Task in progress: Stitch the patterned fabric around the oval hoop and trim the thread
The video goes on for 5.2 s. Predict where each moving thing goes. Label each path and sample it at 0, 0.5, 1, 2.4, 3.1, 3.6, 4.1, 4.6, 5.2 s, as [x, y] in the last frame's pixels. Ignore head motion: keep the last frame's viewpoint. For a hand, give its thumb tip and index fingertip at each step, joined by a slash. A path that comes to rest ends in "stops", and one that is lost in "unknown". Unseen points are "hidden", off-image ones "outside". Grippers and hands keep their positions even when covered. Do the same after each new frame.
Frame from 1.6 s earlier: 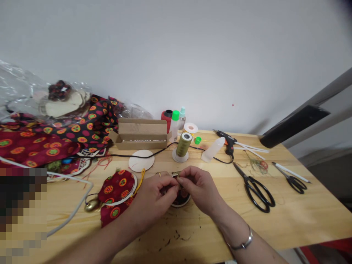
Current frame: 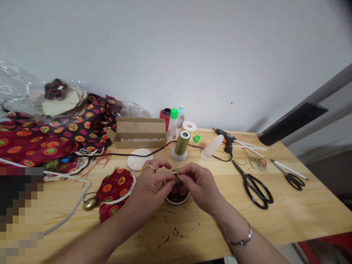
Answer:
left hand: [173, 179]/[180, 181] [172, 179]/[180, 184] [173, 181]/[177, 186] [172, 183]/[181, 185] [172, 184]/[178, 190] [173, 184]/[177, 191] [176, 182]/[180, 189] [179, 182]/[180, 188] [174, 177]/[175, 182]

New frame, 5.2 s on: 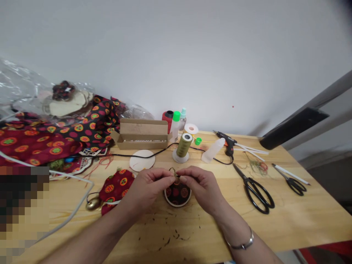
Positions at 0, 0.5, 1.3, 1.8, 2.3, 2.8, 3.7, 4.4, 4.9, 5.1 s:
right hand: [181, 177]/[176, 176] [182, 174]/[184, 181] [181, 177]/[177, 180] [183, 175]/[185, 181] [177, 187]/[173, 188] [174, 194]/[172, 193] [184, 176]/[182, 181] [177, 186]/[175, 188] [178, 184]/[179, 192] [178, 186]/[180, 193]

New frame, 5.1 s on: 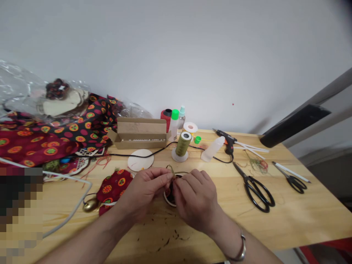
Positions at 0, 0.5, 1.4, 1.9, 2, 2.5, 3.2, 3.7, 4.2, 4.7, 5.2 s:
olive green thread: [174, 173] [175, 174] [178, 173] [186, 172] [186, 175] [189, 166] [175, 170] [177, 168] [177, 166] [179, 168] [178, 183]
left hand: [176, 175]/[173, 182] [176, 178]/[176, 187] [180, 184]/[183, 190] [174, 175]/[175, 160] [180, 185]/[185, 169] [176, 179]/[175, 181] [168, 163]/[170, 168] [170, 166]/[173, 170] [161, 162]/[159, 161] [165, 165]/[163, 164] [166, 174]/[175, 167]
right hand: [177, 186]/[179, 193] [178, 177]/[176, 176] [181, 174]/[184, 176] [195, 171]/[194, 174] [192, 176]/[193, 179] [211, 155]/[209, 158] [184, 177]/[187, 181] [186, 173]/[188, 177] [190, 167]/[194, 170] [194, 167]/[196, 170] [184, 182]/[184, 185]

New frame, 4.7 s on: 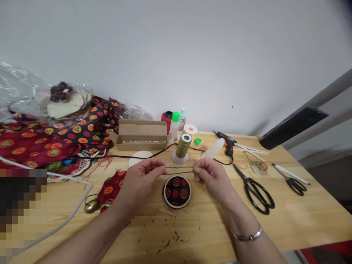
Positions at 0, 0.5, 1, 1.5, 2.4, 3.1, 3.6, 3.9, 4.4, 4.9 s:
olive green thread: [179, 169] [179, 184] [176, 185] [177, 180] [177, 180] [179, 177] [178, 179] [178, 179] [178, 178] [178, 182]
left hand: [166, 166]/[164, 166] [167, 175]/[175, 168] [178, 177]/[185, 177] [182, 182]/[182, 193] [181, 182]/[184, 192] [179, 182]/[181, 189] [179, 181]/[179, 193] [178, 182]/[180, 192] [178, 182]/[178, 197] [182, 184]/[185, 195]
right hand: [194, 168]/[197, 172] [184, 184]/[184, 186] [183, 188]/[181, 195] [182, 184]/[179, 192] [184, 183]/[179, 187] [190, 166]/[182, 173] [181, 184]/[179, 178] [181, 183]/[179, 179] [183, 181]/[183, 184] [181, 185]/[178, 191]

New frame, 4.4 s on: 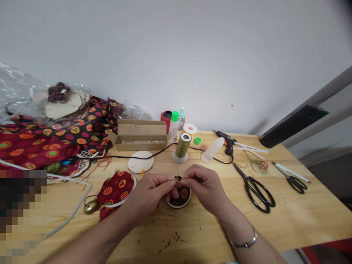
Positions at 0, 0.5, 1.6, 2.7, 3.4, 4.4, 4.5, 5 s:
olive green thread: [178, 178] [178, 182] [179, 184] [179, 171] [172, 169] [168, 163] [169, 166] [171, 167]
left hand: [178, 182]/[178, 197] [182, 184]/[185, 195] [180, 187]/[180, 205] [172, 176]/[172, 190] [173, 169]/[170, 181] [167, 168]/[167, 173] [169, 170]/[168, 174] [171, 171]/[169, 178]
right hand: [182, 181]/[183, 184] [181, 185]/[178, 191] [181, 184]/[180, 188] [198, 163]/[194, 163] [175, 177]/[171, 178] [186, 168]/[181, 166] [188, 167]/[182, 165] [185, 168]/[179, 170]

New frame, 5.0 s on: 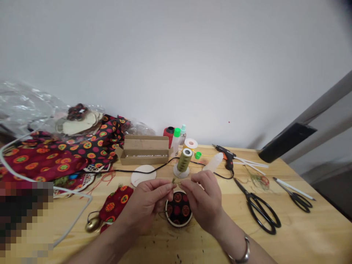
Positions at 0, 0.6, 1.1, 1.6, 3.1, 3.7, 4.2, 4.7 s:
olive green thread: [174, 181] [173, 181] [178, 194] [183, 199] [172, 179] stops
left hand: [175, 186]/[173, 192] [172, 182]/[171, 188] [180, 197]/[181, 205] [183, 202]/[180, 217] [171, 181]/[169, 191] stops
right hand: [188, 183]/[182, 185] [189, 187]/[182, 189] [187, 188]/[180, 196] [181, 189]/[184, 188] [196, 185]/[199, 200] [181, 185]/[182, 185] [180, 187]/[177, 192] [174, 195]/[170, 200]

